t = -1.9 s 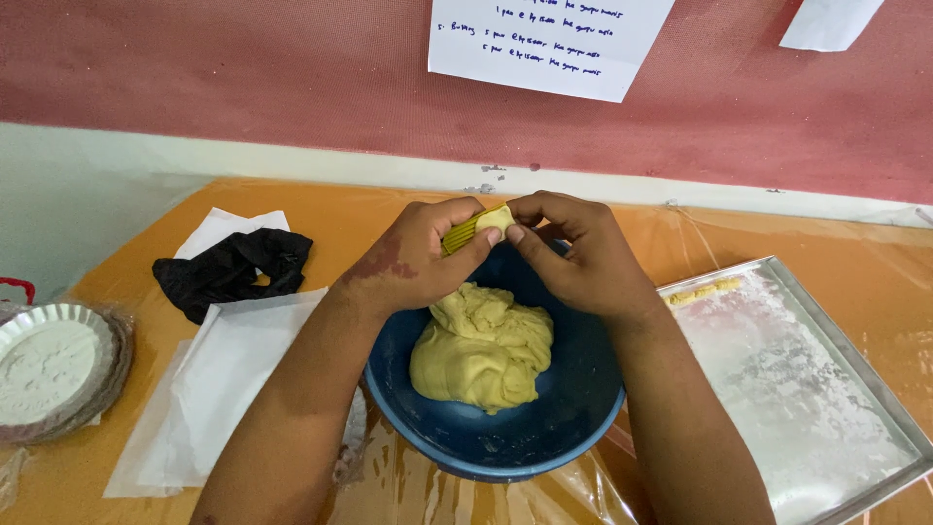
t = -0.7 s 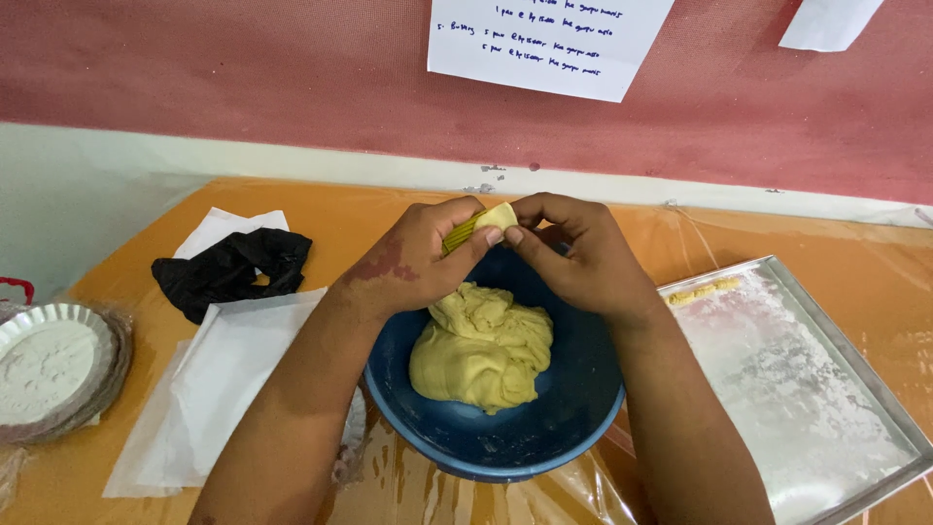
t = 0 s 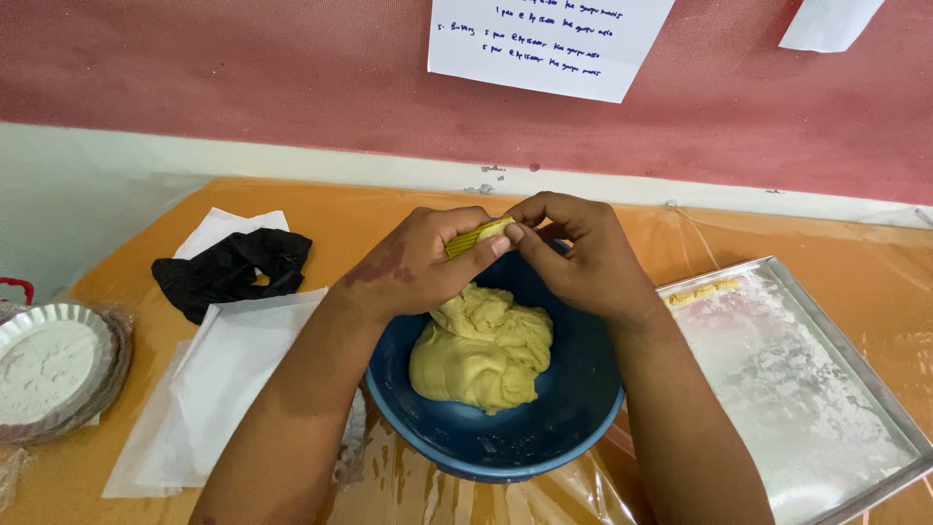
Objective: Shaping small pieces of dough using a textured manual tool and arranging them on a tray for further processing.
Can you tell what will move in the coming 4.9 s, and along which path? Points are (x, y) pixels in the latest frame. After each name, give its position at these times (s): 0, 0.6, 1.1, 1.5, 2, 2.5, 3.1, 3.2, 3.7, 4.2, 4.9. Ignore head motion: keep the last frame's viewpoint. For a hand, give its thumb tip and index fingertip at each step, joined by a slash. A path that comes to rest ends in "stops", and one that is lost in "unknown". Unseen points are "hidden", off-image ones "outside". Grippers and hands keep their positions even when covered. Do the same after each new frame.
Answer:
left hand: (495, 232)/(487, 263) (496, 235)/(480, 272) (487, 223)/(487, 271) (486, 231)/(484, 277) (490, 221)/(489, 249) (489, 238)/(490, 254) (486, 225)/(486, 256) (483, 225)/(480, 263) (492, 229)/(471, 275) (489, 226)/(469, 278) (493, 238)/(477, 273)

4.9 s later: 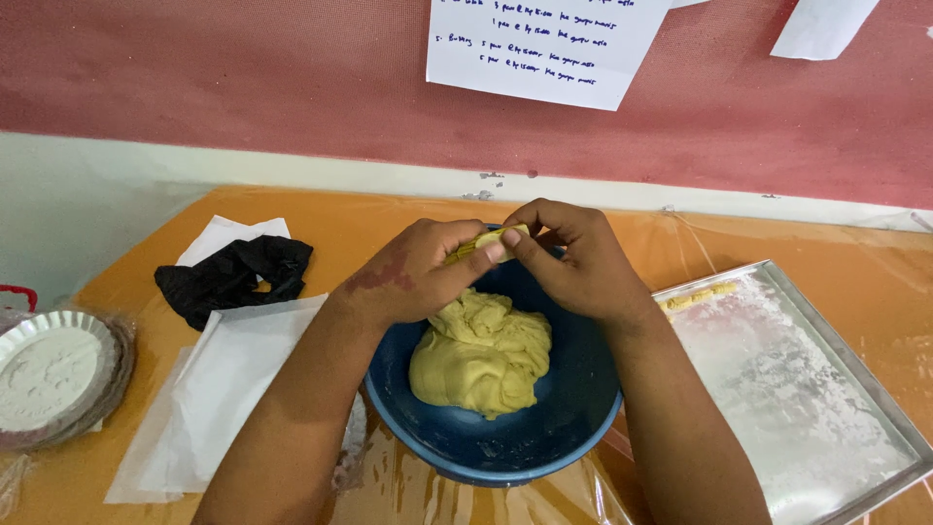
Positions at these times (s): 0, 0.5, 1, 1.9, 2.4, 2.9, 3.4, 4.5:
left hand: (491, 244)/(475, 279) (483, 254)/(482, 270) (480, 241)/(481, 262) (484, 229)/(474, 267) (490, 239)/(474, 263) (477, 236)/(469, 262) (477, 230)/(478, 265) (484, 240)/(477, 274)
right hand: (506, 228)/(499, 233) (513, 221)/(498, 214) (511, 228)/(499, 197) (509, 225)/(504, 215) (518, 221)/(496, 205) (510, 243)/(501, 194) (502, 247)/(497, 209) (518, 214)/(506, 213)

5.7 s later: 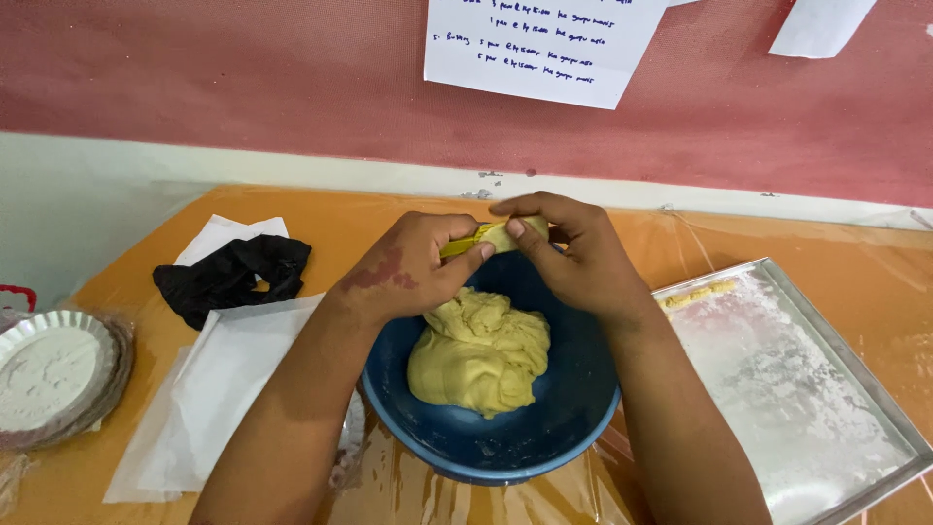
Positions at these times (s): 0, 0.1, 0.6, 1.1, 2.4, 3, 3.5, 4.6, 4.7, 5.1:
yellow ridged plastic paddle: (469, 241) (476, 229) (488, 203) (499, 188) (498, 213) (493, 221) (489, 204) stops
small piece of dough: (509, 233) (515, 226) (498, 241) (501, 226) (496, 250) (490, 256) (489, 242) (493, 244) stops
left hand: (481, 237)/(463, 270) (491, 233)/(489, 231) (498, 243)/(486, 212) (497, 241)/(491, 243) (493, 245)/(488, 237) stops
right hand: (514, 215)/(495, 210) (520, 213)/(503, 207) (507, 233)/(495, 213) (508, 234)/(507, 213) (506, 242)/(500, 220) (505, 231)/(489, 222) (497, 244)/(483, 217) (494, 247)/(485, 226) (488, 254)/(479, 221) (485, 277)/(483, 215)

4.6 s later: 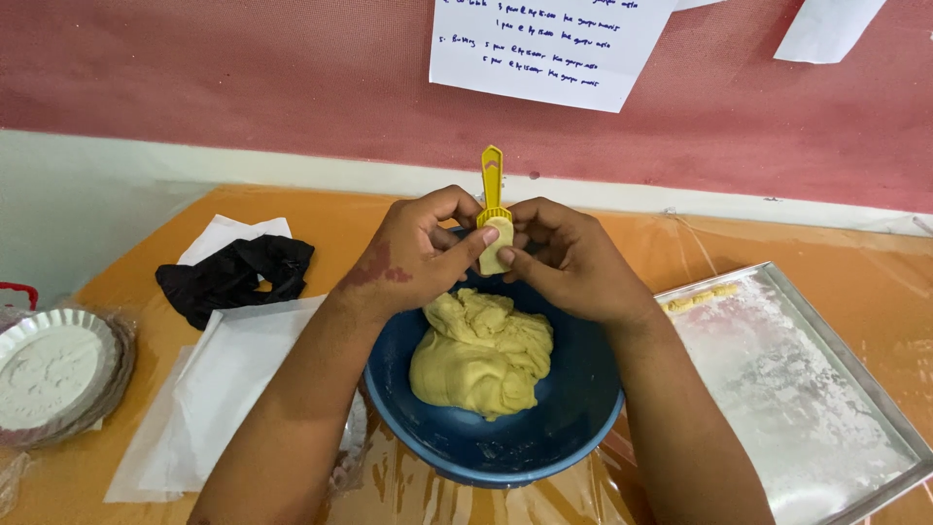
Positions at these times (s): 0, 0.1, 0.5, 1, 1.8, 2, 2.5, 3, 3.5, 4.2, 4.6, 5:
yellow ridged plastic paddle: (493, 207) (492, 206) (489, 207) (495, 220) (498, 233) (498, 233) (501, 232) (498, 223) (496, 219) (503, 221) (502, 234) (500, 234)
small piece of dough: (496, 245) (494, 244) (499, 242) (498, 257) (495, 269) (495, 271) (500, 270) (497, 260) (494, 254) (498, 257) (498, 269) (497, 270)
left hand: (487, 229)/(485, 234) (492, 228)/(487, 234) (494, 230)/(486, 239) (494, 231)/(488, 244) (489, 239)/(486, 257) (486, 239)/(486, 260) (497, 241)/(501, 264) (491, 233)/(489, 263) (491, 241)/(484, 270) (494, 250)/(488, 257) (488, 242)/(488, 259) (489, 237)/(483, 260)
right hand: (497, 248)/(488, 228) (491, 256)/(481, 223) (487, 279)/(486, 216) (505, 246)/(497, 219) (509, 237)/(501, 238) (506, 234)/(496, 235) (511, 230)/(504, 240) (515, 222)/(498, 234) (497, 250)/(494, 226) (505, 236)/(498, 228) (508, 239)/(502, 240) (508, 242)/(500, 243)

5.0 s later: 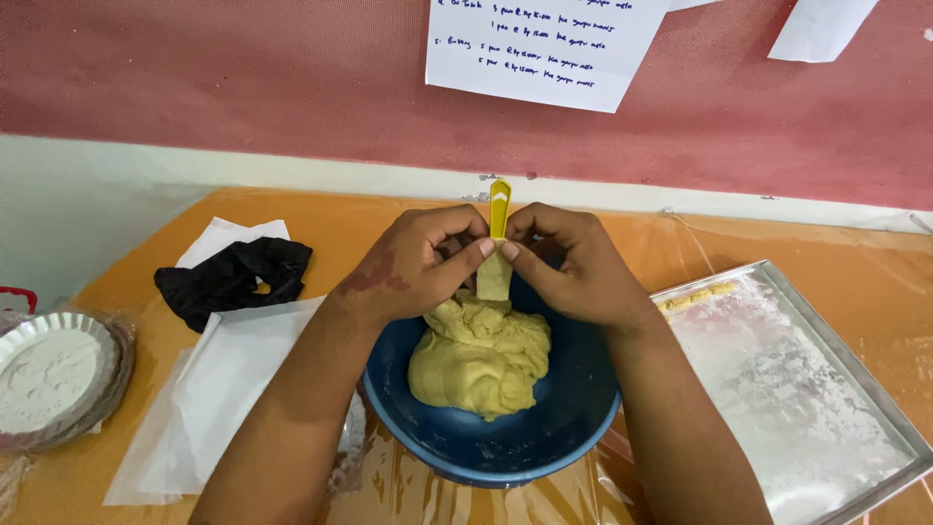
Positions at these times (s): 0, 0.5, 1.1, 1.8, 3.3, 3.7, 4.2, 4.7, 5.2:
yellow ridged plastic paddle: (497, 235) (503, 205) (500, 208) (497, 217) (495, 232) (503, 221) stops
small piece of dough: (494, 271) (497, 241) (495, 245) (492, 250) (493, 269) (496, 257) stops
left hand: (486, 238)/(480, 261) (491, 241)/(476, 270) (490, 235)/(490, 239) (488, 238)/(470, 259) (492, 242)/(476, 261) (490, 252)/(467, 273) (487, 254)/(461, 280) (489, 255)/(467, 280) (483, 240)/(468, 272)

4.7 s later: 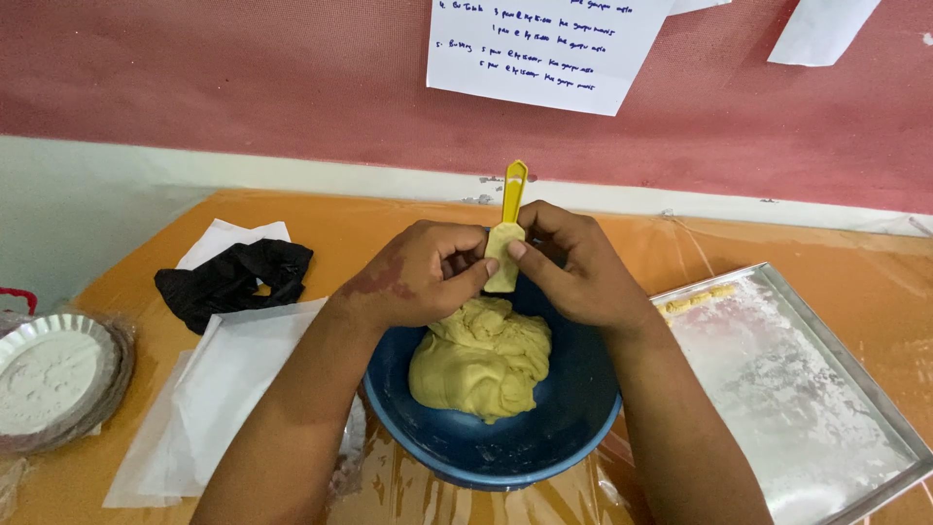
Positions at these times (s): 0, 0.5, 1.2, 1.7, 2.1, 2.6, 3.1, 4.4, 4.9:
yellow ridged plastic paddle: (509, 220) (505, 218) (505, 204) (510, 205) (502, 202) (497, 203) (503, 191) (502, 172) (499, 222)
small piece of dough: (503, 257) (499, 255) (499, 240) (502, 240) (496, 237) (492, 238) (501, 227) (501, 208) (494, 254)
left hand: (490, 256)/(468, 281) (484, 241)/(468, 273) (488, 248)/(467, 275) (487, 250)/(468, 274) (494, 242)/(477, 271) (491, 243)/(482, 271) (488, 247)/(476, 270) (486, 239)/(477, 268) (489, 242)/(482, 252)
right hand: (507, 242)/(503, 248) (499, 252)/(490, 243) (500, 250)/(491, 223) (499, 251)/(489, 217) (503, 255)/(486, 214) (505, 257)/(486, 219) (506, 243)/(486, 218) (513, 240)/(491, 212) (504, 236)/(495, 230)

